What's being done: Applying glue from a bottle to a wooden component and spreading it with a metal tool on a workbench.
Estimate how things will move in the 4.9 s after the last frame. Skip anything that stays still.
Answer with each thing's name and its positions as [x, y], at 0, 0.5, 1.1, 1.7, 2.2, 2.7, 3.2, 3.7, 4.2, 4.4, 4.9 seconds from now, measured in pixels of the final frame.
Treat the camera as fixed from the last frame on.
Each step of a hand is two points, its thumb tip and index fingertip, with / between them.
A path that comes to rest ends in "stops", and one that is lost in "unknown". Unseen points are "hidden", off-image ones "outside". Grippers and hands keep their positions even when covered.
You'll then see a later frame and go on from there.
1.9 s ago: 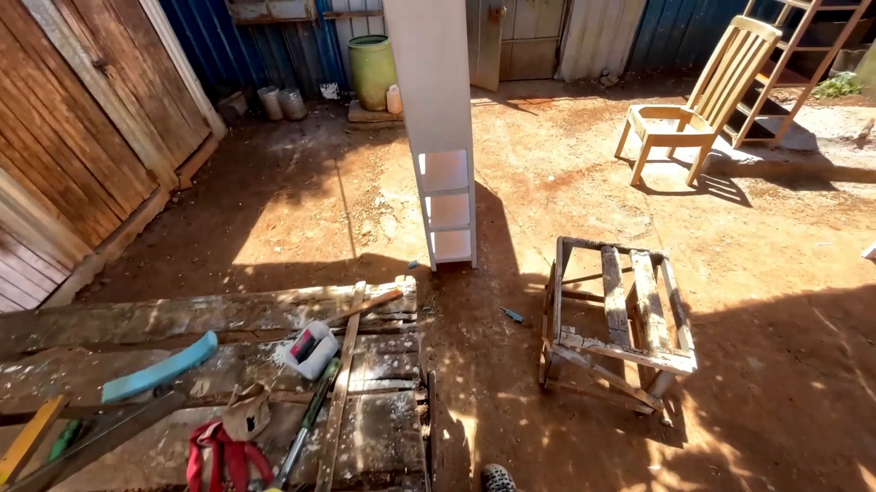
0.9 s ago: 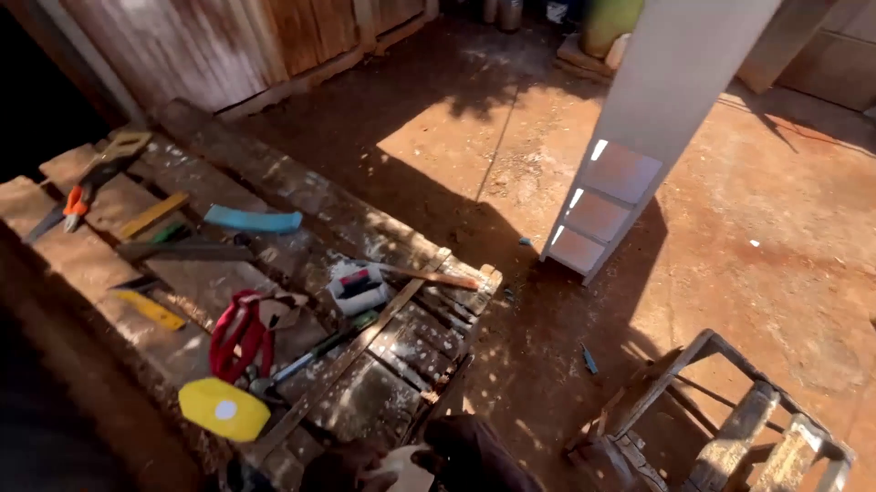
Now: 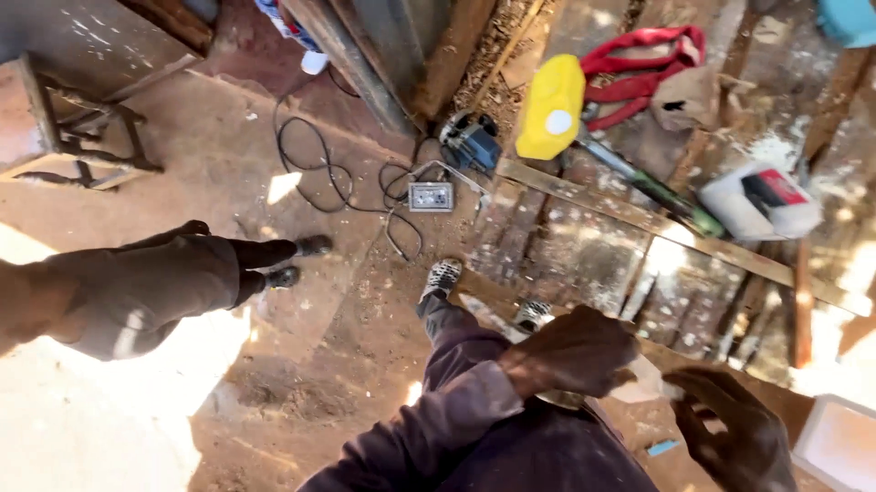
translucent white plastic bottle with blue label: [634, 381] [634, 350] [618, 264] [621, 281] [689, 304] [718, 322] [754, 357] [717, 368] [705, 364] [703, 364] [711, 361]
wide paint-stained brush-like spreading tool: [527, 358] [544, 377] [603, 332] [638, 364] [621, 349] [604, 334] [588, 320] [597, 316] [608, 327] [608, 328] [612, 321]
small white bottle cap: [672, 391] [717, 337] [702, 298] [702, 298] [702, 298] [702, 298] [702, 298] [702, 298] hidden hidden hidden
left hand: [629, 379]/[600, 373] [627, 356]/[608, 336] [607, 270]/[594, 273] [655, 300]/[641, 317] [640, 371]/[628, 370] [601, 397]/[601, 388] [603, 336]/[593, 325] [603, 338]/[599, 324] [615, 350]/[602, 323] [616, 353]/[603, 324] [615, 341]/[605, 312]
right hand: [670, 403]/[666, 377] [698, 337]/[705, 319] [660, 308]/[676, 302] [617, 298]/[635, 272] [678, 330]/[720, 297] [712, 354]/[751, 322] [735, 390]/[796, 354] [703, 408]/[750, 355] [704, 404]/[739, 344] [704, 403]/[739, 342] [712, 406]/[745, 343]

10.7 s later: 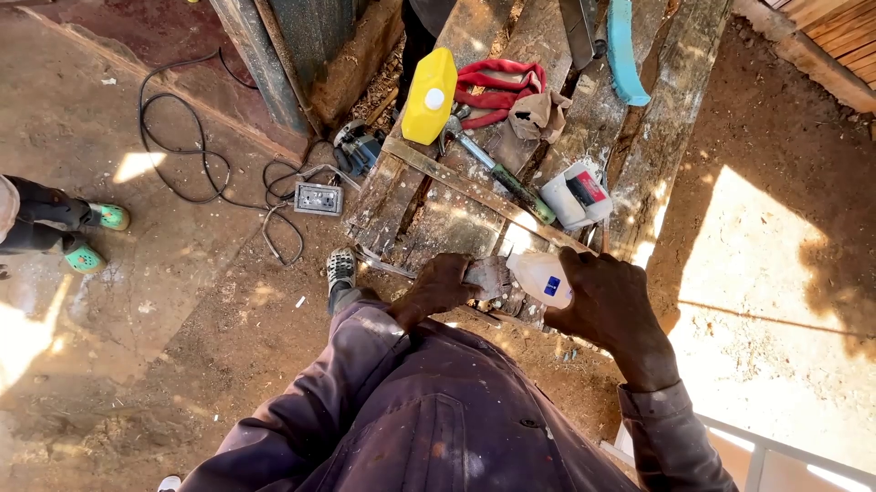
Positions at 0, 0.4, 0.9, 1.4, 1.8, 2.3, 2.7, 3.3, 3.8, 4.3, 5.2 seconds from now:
translucent white plastic bottle with blue label: [539, 277] [538, 278] [541, 278] [548, 278] [544, 276] [549, 279] [549, 276] [548, 276] [545, 272] [556, 285] [565, 290]
left hand: [481, 294]/[473, 272] [482, 295]/[475, 272] [482, 290]/[473, 268] [482, 289]/[474, 270] [485, 289]/[478, 267] [482, 280]/[478, 267] [482, 280]/[477, 267] [484, 282]/[481, 268] [489, 286]/[486, 273] [488, 282]/[488, 270] [496, 279]/[495, 266]
right hand: [535, 316]/[564, 262] [537, 314]/[565, 260] [538, 313]/[568, 263] [541, 313]/[572, 263] [539, 311]/[568, 260] [542, 317]/[573, 267] [545, 313]/[571, 264] [541, 314]/[570, 261] [538, 311]/[567, 260] [543, 321]/[579, 274] [554, 326]/[587, 279]

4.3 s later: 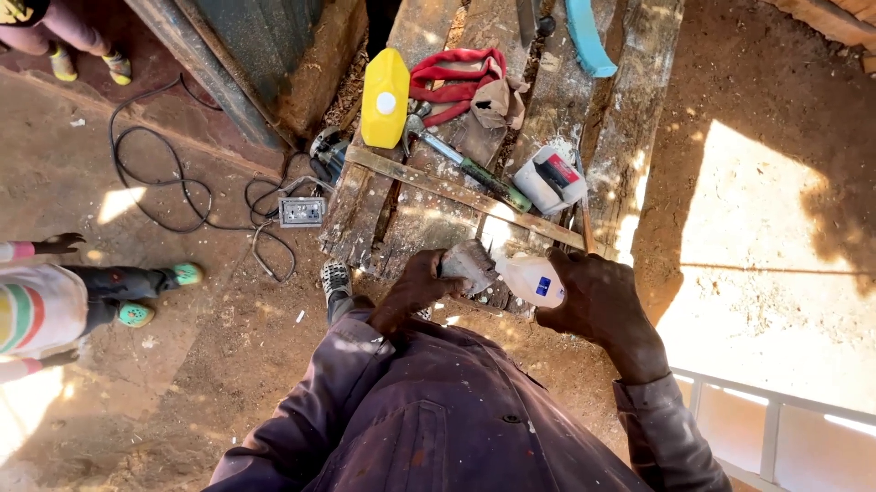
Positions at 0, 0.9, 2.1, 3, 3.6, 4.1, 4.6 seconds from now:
translucent white plastic bottle with blue label: [531, 280] [542, 284] hidden [464, 260] [451, 256] stops
wide paint-stained brush-like spreading tool: [463, 267] [471, 267] [437, 255] [391, 256] stops
left hand: [465, 284]/[465, 271] [472, 280]/[471, 267] [430, 285]/[423, 258] [372, 280]/[370, 250] [370, 284]/[368, 259] stops

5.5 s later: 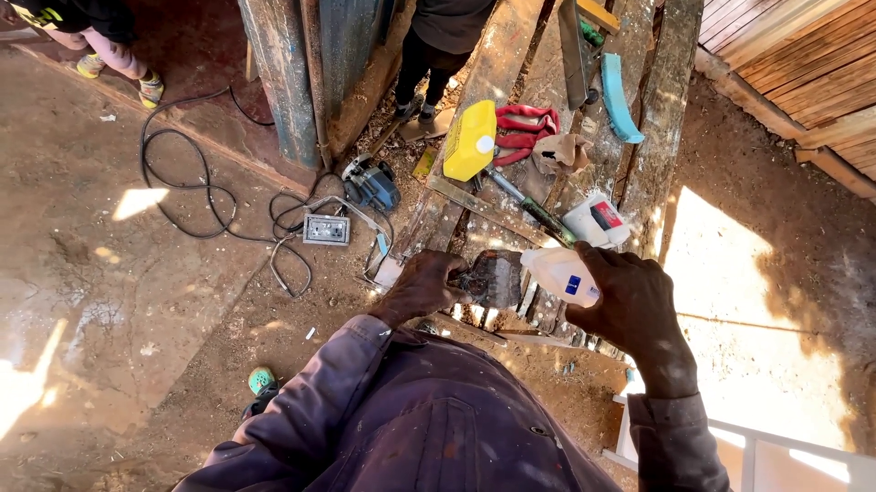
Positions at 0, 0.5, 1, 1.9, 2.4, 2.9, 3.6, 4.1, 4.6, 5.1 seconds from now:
translucent white plastic bottle with blue label: [561, 275] [560, 276] [554, 280] [555, 284] [557, 285] [556, 284] [555, 286] [554, 304] [553, 312] [550, 304]
right hand: [556, 305]/[578, 249] [556, 306]/[577, 249] [553, 313]/[574, 255] [548, 315]/[571, 259] [548, 315]/[571, 259] [547, 315]/[571, 260] [551, 317]/[570, 261] [545, 333]/[575, 284] [541, 346]/[576, 292] [542, 334]/[570, 280]

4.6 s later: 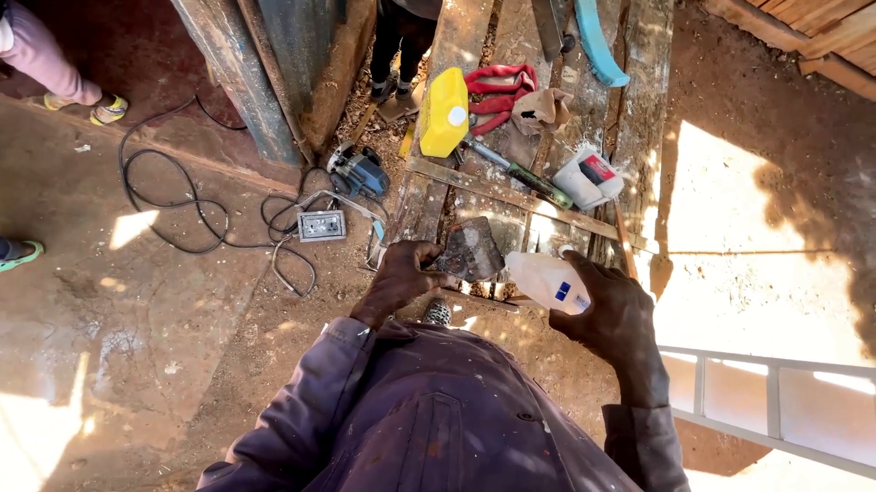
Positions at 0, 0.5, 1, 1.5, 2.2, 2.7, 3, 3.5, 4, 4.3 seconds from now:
translucent white plastic bottle with blue label: [547, 282] [543, 274] [544, 270] [546, 268] [548, 273] [549, 270] [549, 269] [551, 287] [591, 285] [636, 267]
wide paint-stained brush-like spreading tool: [465, 253] [468, 254] [470, 252] [472, 251] [471, 249] [473, 249] [472, 247] [470, 240] [474, 246] [492, 237]
left hand: [450, 278]/[445, 256] [454, 281]/[446, 259] [453, 276]/[446, 258] [455, 276]/[449, 259] [452, 272]/[449, 257] [454, 272]/[451, 257] [450, 270]/[449, 255] [451, 268]/[446, 251] [464, 272]/[451, 253] [485, 256]/[471, 248]
right hand: [539, 318]/[569, 257] [539, 306]/[561, 246] [546, 301]/[561, 242] [551, 301]/[560, 242] [551, 303]/[564, 245] [555, 302]/[562, 244] [552, 301]/[565, 242] [553, 314]/[571, 264] [586, 305]/[616, 272] [636, 281]/[662, 263]

